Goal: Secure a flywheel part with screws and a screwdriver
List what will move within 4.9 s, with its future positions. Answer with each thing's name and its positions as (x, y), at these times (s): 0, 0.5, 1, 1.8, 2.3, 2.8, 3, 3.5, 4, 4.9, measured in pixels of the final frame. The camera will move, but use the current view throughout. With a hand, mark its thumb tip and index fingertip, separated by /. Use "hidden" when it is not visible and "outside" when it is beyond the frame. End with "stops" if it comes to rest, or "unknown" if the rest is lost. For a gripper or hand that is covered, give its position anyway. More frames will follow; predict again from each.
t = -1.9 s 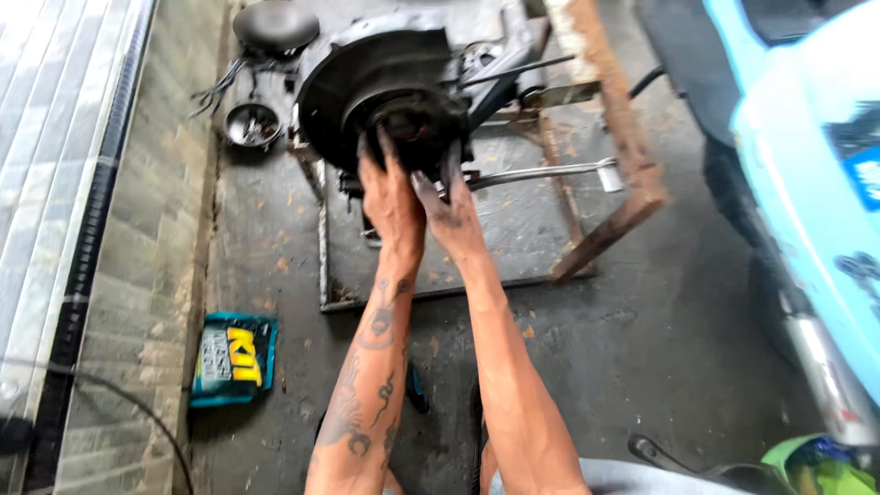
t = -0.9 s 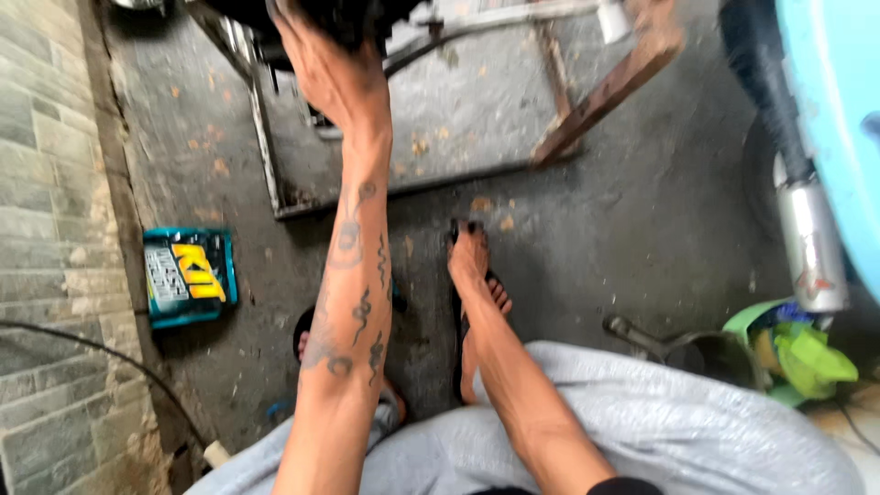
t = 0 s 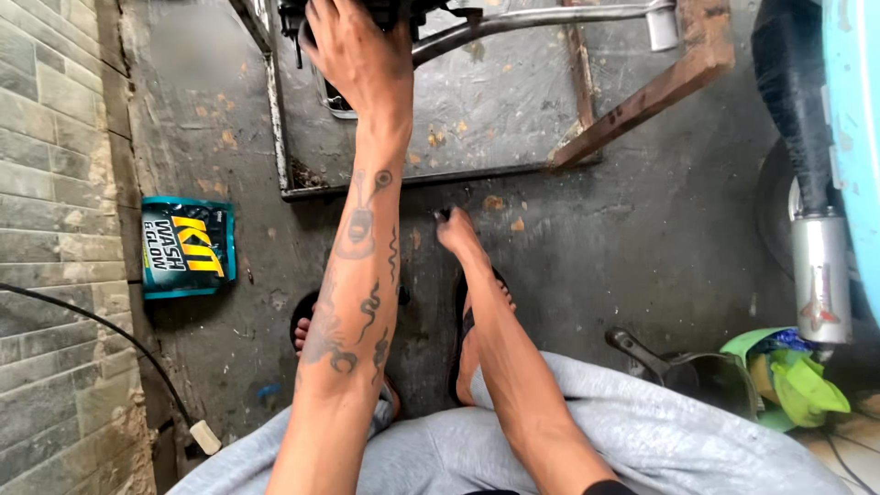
small silver screw: (443, 214) (427, 131) outside outside outside outside outside outside outside outside
left hand: (404, 4)/outside outside (399, 21)/outside outside outside outside outside outside outside outside
right hand: (437, 214)/(443, 213) (434, 51)/(440, 49) outside outside outside outside outside outside outside outside

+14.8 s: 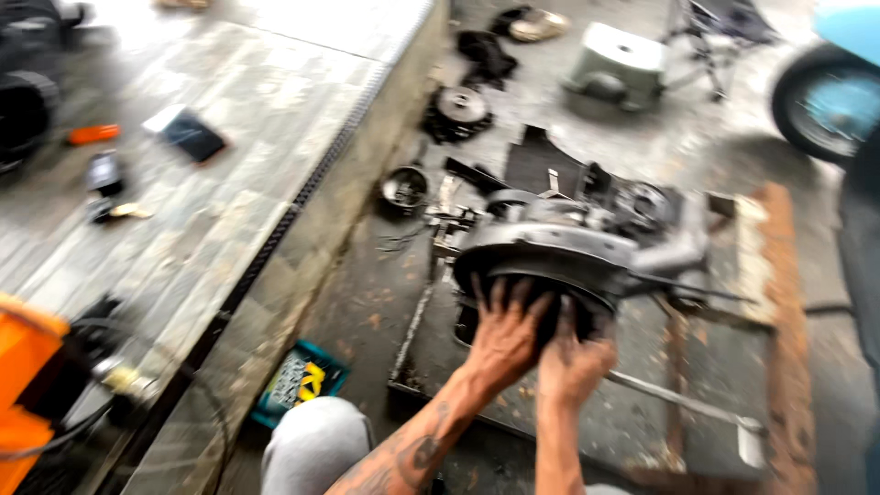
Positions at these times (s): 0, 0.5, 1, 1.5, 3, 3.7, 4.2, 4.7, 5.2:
left hand: (543, 326)/(549, 292) (540, 324)/(541, 285) (534, 321)/(542, 286) (542, 333)/(540, 286) (538, 336)/(541, 291) (519, 423)/(527, 335) (487, 453)/(491, 443) (493, 448)/(494, 444) (513, 410)/(514, 419)
right hand: (568, 300)/(578, 294) (562, 290)/(582, 286) (554, 287)/(580, 295) (568, 300)/(576, 297) (574, 308)/(584, 303) (574, 390)/(570, 375) (528, 469)/(536, 459) (533, 451)/(547, 452) (523, 418)/(528, 415)

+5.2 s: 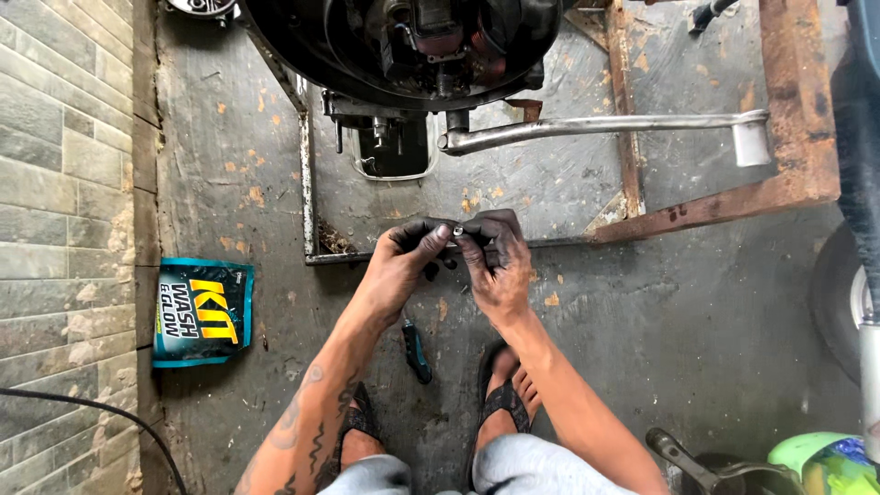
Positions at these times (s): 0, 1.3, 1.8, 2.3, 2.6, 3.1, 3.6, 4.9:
small silver screw: (458, 232) (509, 95) hidden hidden hidden hidden hidden hidden
left hand: (447, 229)/(453, 240) (492, 128)/(498, 107) (479, 137)/(473, 92) (479, 142)/(474, 93) (477, 141)/(475, 88) (469, 139)/(464, 83) stops
right hand: (461, 234)/(467, 228) (516, 110)/(524, 105) (506, 85)/(514, 91) (502, 80)/(517, 87) (492, 85)/(520, 81) (488, 90)/(499, 76) (494, 85)/(499, 69) (493, 88)/(502, 82)

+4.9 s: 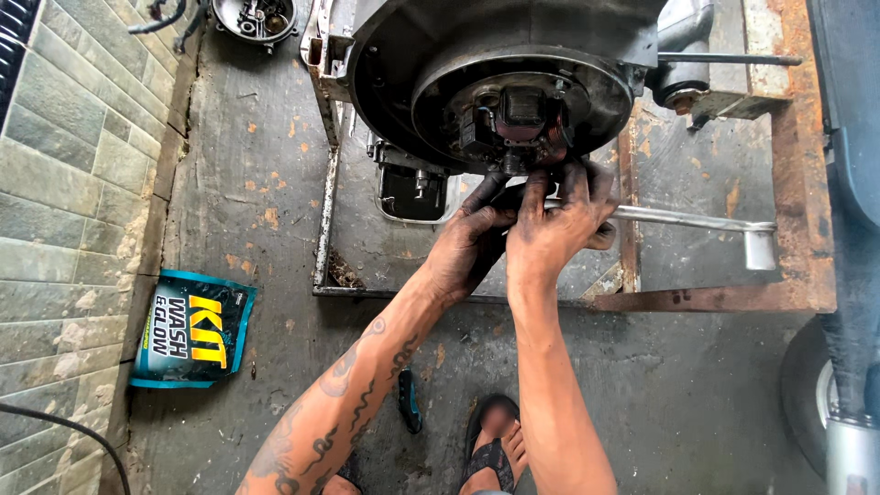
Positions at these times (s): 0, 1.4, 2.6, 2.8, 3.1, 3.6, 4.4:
small silver screw: hidden (430, 156) (437, 124) (438, 123) (437, 120) hidden hidden
left hand: (515, 217)/(522, 163) (430, 167)/(431, 163) (435, 132)/(431, 132) (437, 130)/(433, 129) (435, 124)/(432, 130) (440, 122)/(434, 128) (442, 126)/(441, 141)
right hand: (543, 169)/(553, 166) (428, 179)/(430, 165) (401, 202)/(401, 188) (403, 202)/(403, 190) (404, 210)/(407, 206) (492, 204)/(509, 177) (473, 162)/(574, 120)

